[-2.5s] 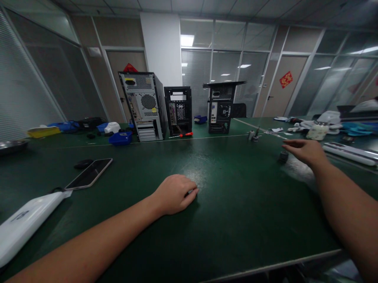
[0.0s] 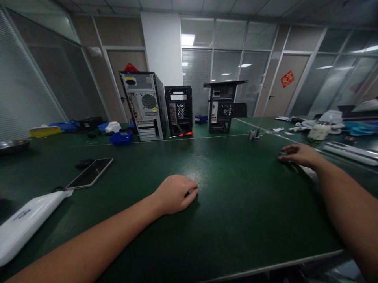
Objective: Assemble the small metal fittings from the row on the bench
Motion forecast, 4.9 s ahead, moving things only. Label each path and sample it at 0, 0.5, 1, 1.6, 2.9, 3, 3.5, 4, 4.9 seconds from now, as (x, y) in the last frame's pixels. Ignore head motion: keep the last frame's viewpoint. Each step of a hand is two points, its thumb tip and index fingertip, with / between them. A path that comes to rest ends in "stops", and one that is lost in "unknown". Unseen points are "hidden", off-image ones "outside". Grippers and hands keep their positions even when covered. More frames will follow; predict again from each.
small cylindrical metal fitting: (283, 155) (261, 145) (202, 181) (207, 172) hidden hidden (273, 155) stops
small dark metal insert: (190, 192) (192, 190) (191, 185) (193, 182) (188, 191) stops
left hand: (197, 191)/(193, 195) (200, 190)/(197, 193) (197, 187)/(194, 185) (197, 186)/(194, 184) (195, 190)/(191, 194) stops
right hand: (280, 158)/(282, 153) (256, 148)/(252, 142) (207, 184)/(197, 179) (210, 176)/(199, 167) (247, 145)/(245, 146) (257, 145)/(256, 146) (269, 146)/(267, 148) (279, 140)/(278, 142) (278, 146)/(282, 146)

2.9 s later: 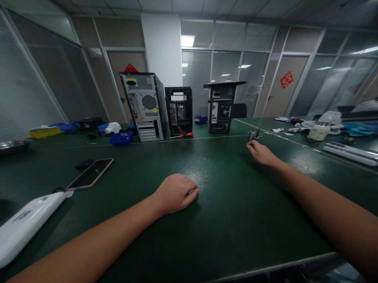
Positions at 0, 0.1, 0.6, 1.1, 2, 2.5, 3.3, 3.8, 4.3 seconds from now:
small cylindrical metal fitting: hidden hidden (274, 156) (274, 156) (277, 157) (275, 156) (265, 156) (267, 153) hidden
right hand: (248, 146)/(246, 147) (258, 146)/(257, 147) (270, 147)/(268, 149) (280, 141)/(278, 143) (279, 147)/(282, 147) (277, 149)/(281, 149) (268, 151)/(270, 151) (264, 155)/(264, 155) (262, 156)/(263, 155)

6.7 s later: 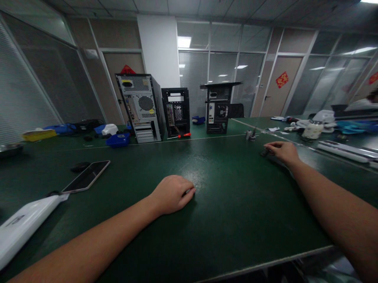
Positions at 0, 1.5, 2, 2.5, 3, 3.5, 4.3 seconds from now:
small cylindrical metal fitting: (265, 153) (263, 152) (262, 150) (244, 146) (210, 171) (202, 179) (203, 177)
small dark metal insert: (187, 192) (187, 192) (189, 191) (189, 189) (188, 182) (193, 180) (192, 181)
left hand: (194, 191)/(190, 195) (195, 191)/(192, 195) (195, 191)/(192, 194) (195, 189)/(193, 193) (195, 182)/(193, 181) stops
right hand: (265, 146)/(266, 147) (263, 147)/(266, 150) (258, 153)/(259, 148) (242, 150)/(239, 143) (210, 176)/(198, 167) (204, 184)/(196, 174) (204, 185)/(195, 168)

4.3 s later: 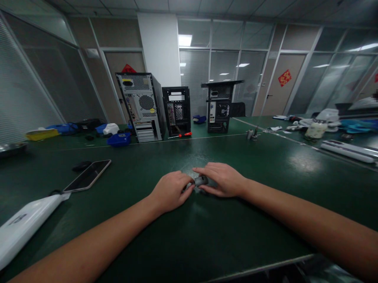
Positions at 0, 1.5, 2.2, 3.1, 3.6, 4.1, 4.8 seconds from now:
small cylindrical metal fitting: (201, 181) (201, 182) (200, 183) (201, 183) hidden hidden (262, 155)
small dark metal insert: (190, 184) (192, 185) (192, 184) (186, 186) (183, 187) (182, 191) (183, 190)
left hand: (192, 188)/(192, 187) (193, 189)/(192, 189) (194, 186)/(193, 186) (196, 186)/(193, 190) (191, 183)/(187, 188) (188, 189)/(186, 192) (189, 190)/(187, 193)
right hand: (202, 189)/(193, 171) (203, 189)/(195, 176) (207, 183)/(195, 179) (199, 187)/(198, 183) (222, 161)/(222, 160) (254, 149)/(255, 151) (276, 138)/(269, 143)

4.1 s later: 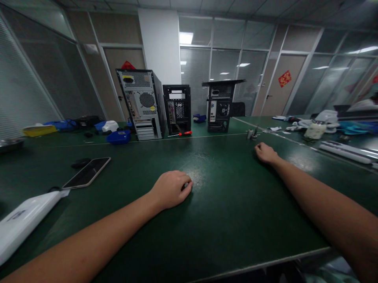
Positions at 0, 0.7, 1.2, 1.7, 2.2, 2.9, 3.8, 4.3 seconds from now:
right hand: (255, 147)/(256, 149) (278, 137)/(270, 141) (268, 143)/(267, 141) (264, 146)/(264, 146) stops

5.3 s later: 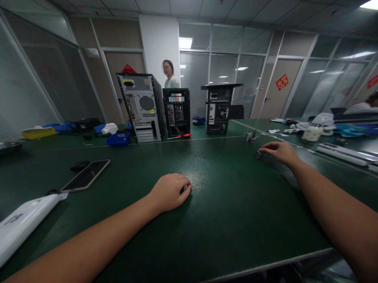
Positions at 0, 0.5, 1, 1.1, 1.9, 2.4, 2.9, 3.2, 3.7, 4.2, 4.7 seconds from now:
small cylindrical metal fitting: (259, 155) (259, 155) (261, 156) (263, 156) (248, 146) (199, 183) (206, 172) (209, 166) (202, 185) (213, 169) hidden
left hand: (190, 187)/(189, 190) (190, 187)/(189, 190) (192, 187)/(190, 190) (194, 187)/(192, 191) (189, 185)/(187, 188) (195, 185)/(192, 185) (194, 186)/(190, 188) (194, 187)/(190, 188) (198, 188)/(193, 190) (197, 189)/(190, 193) (187, 191)/(180, 196)
right hand: (260, 150)/(262, 149) (261, 150)/(261, 149) (260, 151)/(266, 153) (261, 151)/(267, 152) (243, 148)/(239, 143) (204, 187)/(195, 181) (209, 174)/(199, 168) (208, 171)/(200, 165) (202, 189)/(200, 185) (211, 174)/(210, 171) (256, 147)/(254, 150)

